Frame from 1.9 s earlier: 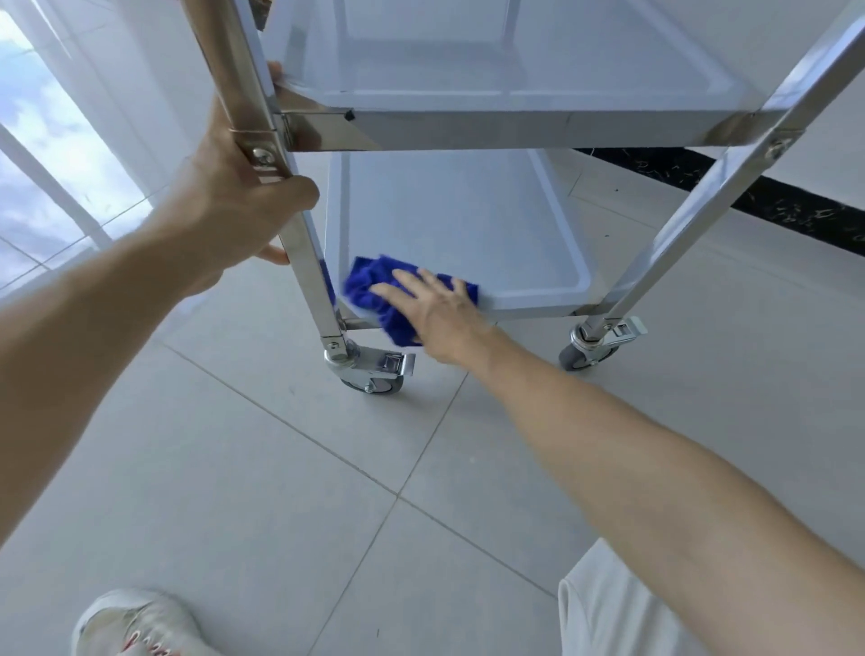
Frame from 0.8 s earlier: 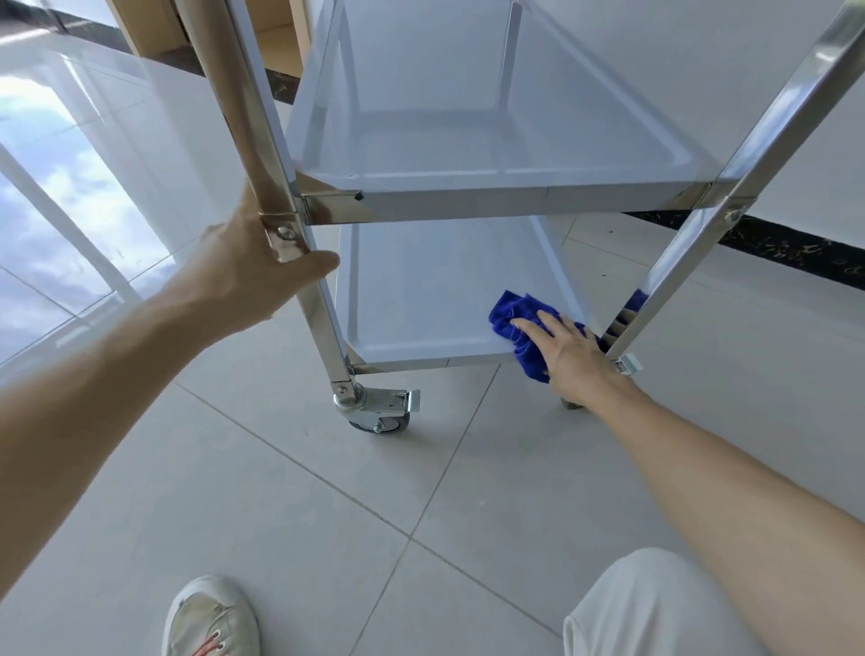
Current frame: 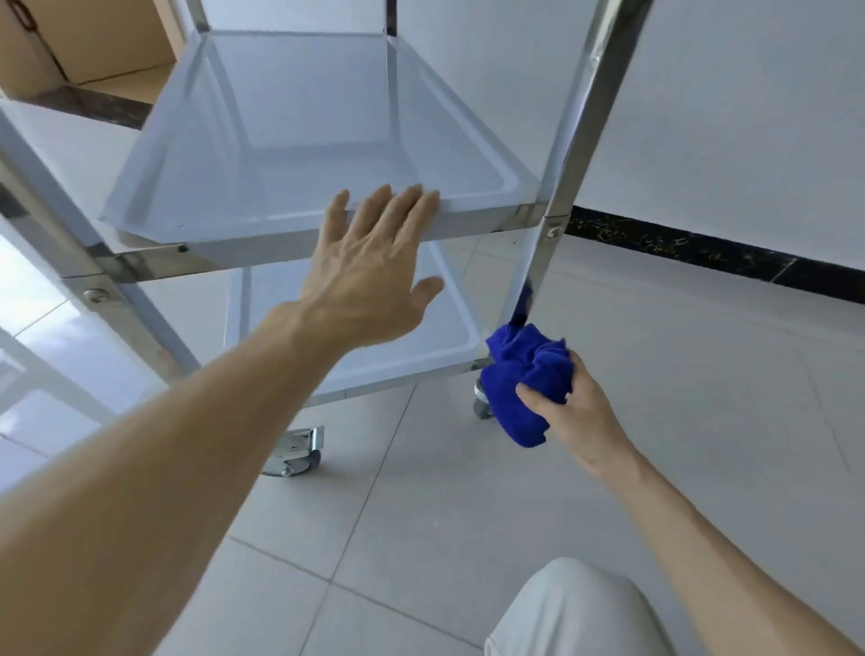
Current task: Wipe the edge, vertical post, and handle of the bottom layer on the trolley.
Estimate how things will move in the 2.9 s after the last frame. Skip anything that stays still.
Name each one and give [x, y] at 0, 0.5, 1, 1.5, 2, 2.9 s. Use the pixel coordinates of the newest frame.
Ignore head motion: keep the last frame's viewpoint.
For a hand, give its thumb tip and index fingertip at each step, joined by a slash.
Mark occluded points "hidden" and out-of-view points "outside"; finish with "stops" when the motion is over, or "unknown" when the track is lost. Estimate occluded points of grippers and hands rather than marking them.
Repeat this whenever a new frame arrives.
blue cloth: [524, 379] [612, 258] [537, 253] [499, 358] [507, 326] [441, 350]
three-tier steel trolley: [318, 142] [318, 142] [318, 142] [318, 142] [318, 142] [263, 140]
left hand: [442, 266]/[429, 185] [428, 271]/[425, 181] [426, 269]/[426, 183] [416, 275]/[425, 191] [418, 268]/[428, 188] [279, 264]/[310, 209]
right hand: [518, 388]/[533, 351] [598, 254]/[648, 236] [491, 254]/[571, 222] [468, 359]/[501, 329] [480, 338]/[518, 306] [418, 376]/[430, 321]

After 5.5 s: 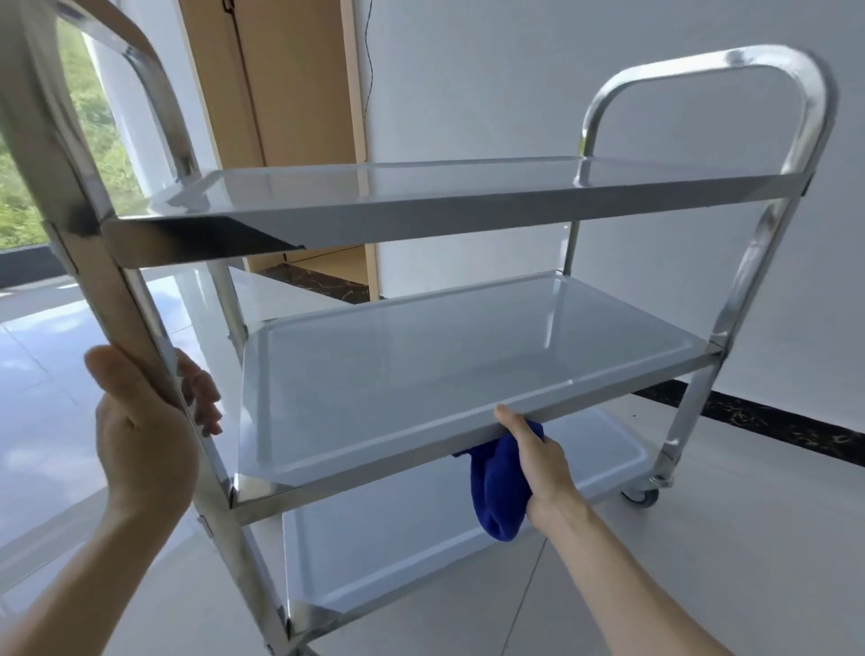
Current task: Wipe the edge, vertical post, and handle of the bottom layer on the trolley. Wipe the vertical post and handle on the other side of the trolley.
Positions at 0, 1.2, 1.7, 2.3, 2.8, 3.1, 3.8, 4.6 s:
blue cloth: [500, 476] [614, 489] outside [400, 339] [385, 352] [388, 359] [399, 342] [407, 220]
three-tier steel trolley: [459, 365] [592, 348] [607, 273] [587, 319] [587, 339] stops
left hand: [125, 355]/[193, 380] [321, 316]/[352, 312] outside/[238, 2] [302, 42]/outside [288, 87]/[278, 26] [329, 321]/[343, 313] [392, 353]/[389, 372] [342, 62]/[385, 96]
right hand: [494, 413]/[492, 428] [593, 423]/[601, 471] outside [382, 240]/[346, 174] [381, 222]/[346, 168] [378, 218]/[349, 168] [385, 222]/[353, 164] [433, 136]/[423, 139]

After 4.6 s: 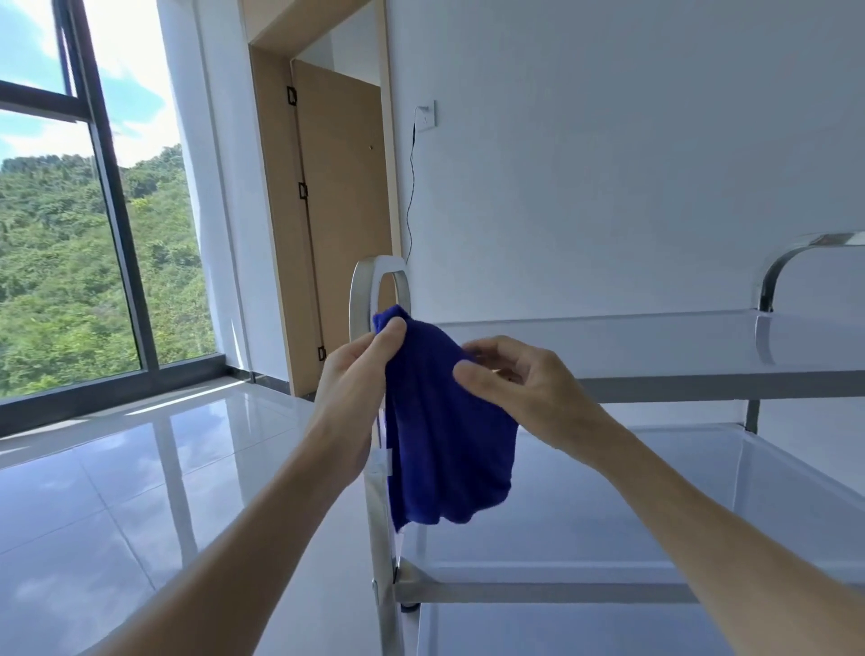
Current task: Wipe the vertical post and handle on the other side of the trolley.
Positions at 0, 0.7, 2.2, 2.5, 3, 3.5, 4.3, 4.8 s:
blue cloth: [443, 422] [445, 412] [488, 392] [685, 388] [614, 385] [643, 390] [574, 388] [791, 397]
three-tier steel trolley: [615, 498] [615, 498] [607, 495] [610, 497] [594, 500] [569, 499] [563, 504] [618, 507]
left hand: [401, 326]/[428, 343] [364, 304]/[336, 274] [349, 306]/[342, 279] [356, 307]/[345, 280] [500, 333]/[505, 318] [449, 350]/[458, 351] [445, 362]/[458, 351] [540, 339]/[536, 331]
right hand: [461, 367]/[454, 359] [457, 337]/[445, 331] [469, 417]/[472, 360] [655, 421]/[659, 350] [605, 418]/[612, 366] [624, 415]/[631, 365] [577, 408]/[574, 367] [760, 430]/[779, 372]

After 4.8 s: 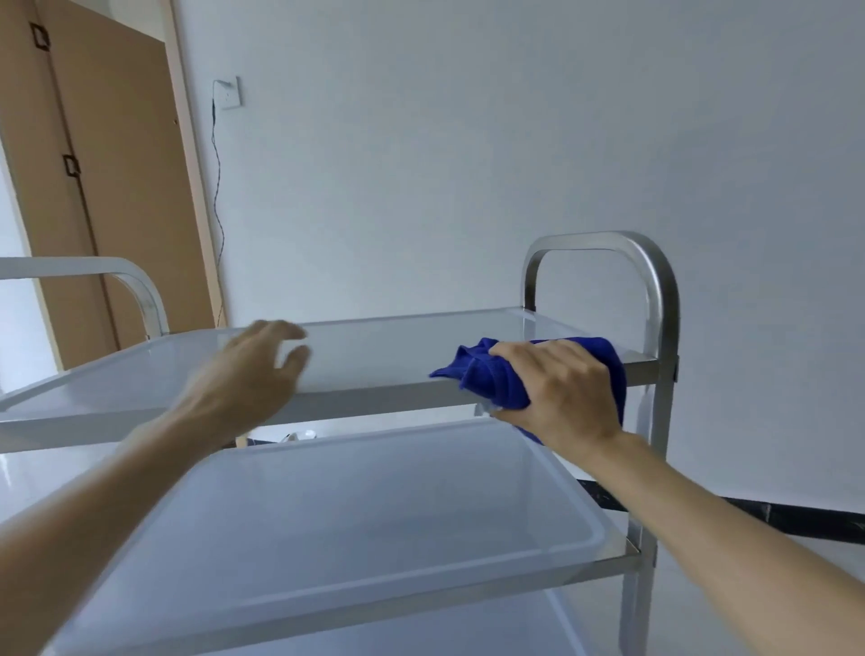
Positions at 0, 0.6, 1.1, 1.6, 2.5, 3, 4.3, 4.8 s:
blue cloth: [514, 376] [559, 382] [680, 241] [640, 289] [663, 416] [641, 544] [633, 567] [632, 589]
three-tier steel trolley: [345, 514] [345, 514] [345, 514] [345, 514] [345, 514] [371, 521] [391, 526] [383, 531]
left hand: [299, 343]/[302, 334] [448, 355]/[455, 357] unknown
right hand: [496, 407]/[504, 355] [566, 408]/[562, 356] [673, 173]/[683, 177] [610, 290]/[613, 245] [642, 384]/[668, 358] [614, 530]/[640, 507] [606, 545]/[627, 529] [605, 558]/[622, 548]

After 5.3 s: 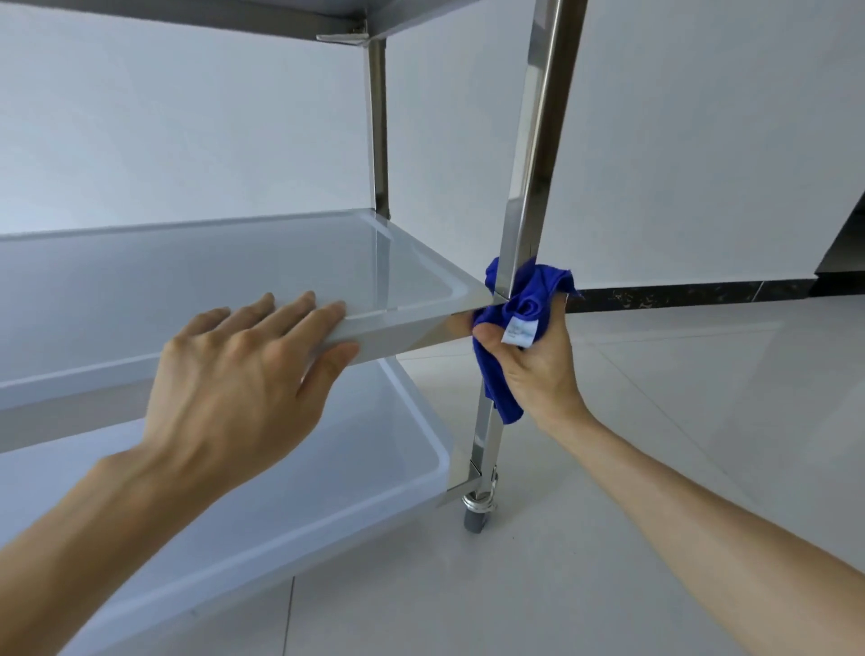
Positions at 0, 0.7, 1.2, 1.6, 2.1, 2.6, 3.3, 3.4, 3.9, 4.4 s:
blue cloth: [516, 325] [497, 371] [507, 429] [558, 426] [642, 437] [599, 424] [488, 472] [432, 483] [560, 459] [389, 496]
three-tier steel trolley: [203, 298] [236, 294] [228, 295] [280, 286] [327, 276] [356, 287] stops
left hand: [336, 340]/[326, 314] [338, 333]/[330, 302] [363, 329]/[352, 305] [443, 320]/[425, 301] [525, 316]/[532, 279] [346, 465]/[359, 449] [314, 541]/[332, 467] [312, 538]/[331, 467] [321, 533]/[335, 470] [320, 532]/[337, 472]
right hand: [476, 321]/[514, 290] [469, 340]/[494, 318] [487, 436]/[498, 414] [535, 428]/[549, 402] [607, 431]/[621, 407] [602, 455]/[583, 420] [502, 506]/[472, 442] [439, 520]/[409, 457] [587, 492]/[544, 431] [404, 533]/[366, 466]

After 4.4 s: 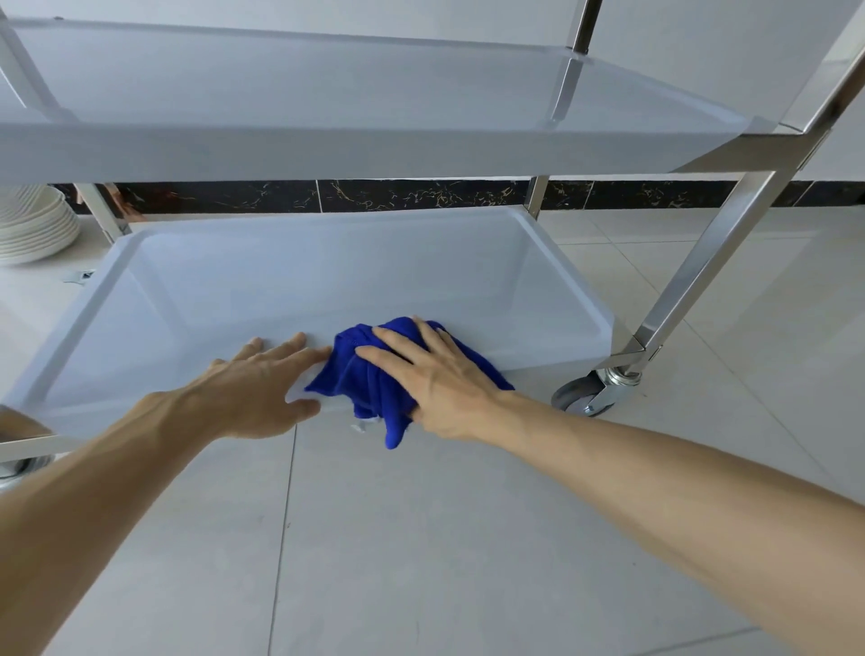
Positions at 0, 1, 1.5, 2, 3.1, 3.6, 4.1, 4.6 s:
blue cloth: [388, 372] [348, 384] [306, 385] [309, 388] [215, 401] [246, 410] [190, 452] outside
left hand: [315, 402]/[332, 346] [364, 418]/[390, 354] [341, 414]/[357, 351] [329, 424]/[365, 359] [265, 429]/[273, 352] [265, 441]/[285, 351] [199, 433]/[223, 408] outside
right hand: [404, 409]/[363, 340] [511, 410]/[491, 338] [512, 419]/[498, 340] [529, 414]/[511, 344] [354, 407]/[313, 336] [428, 412]/[390, 335] [436, 411]/[391, 342] [405, 419]/[381, 334]

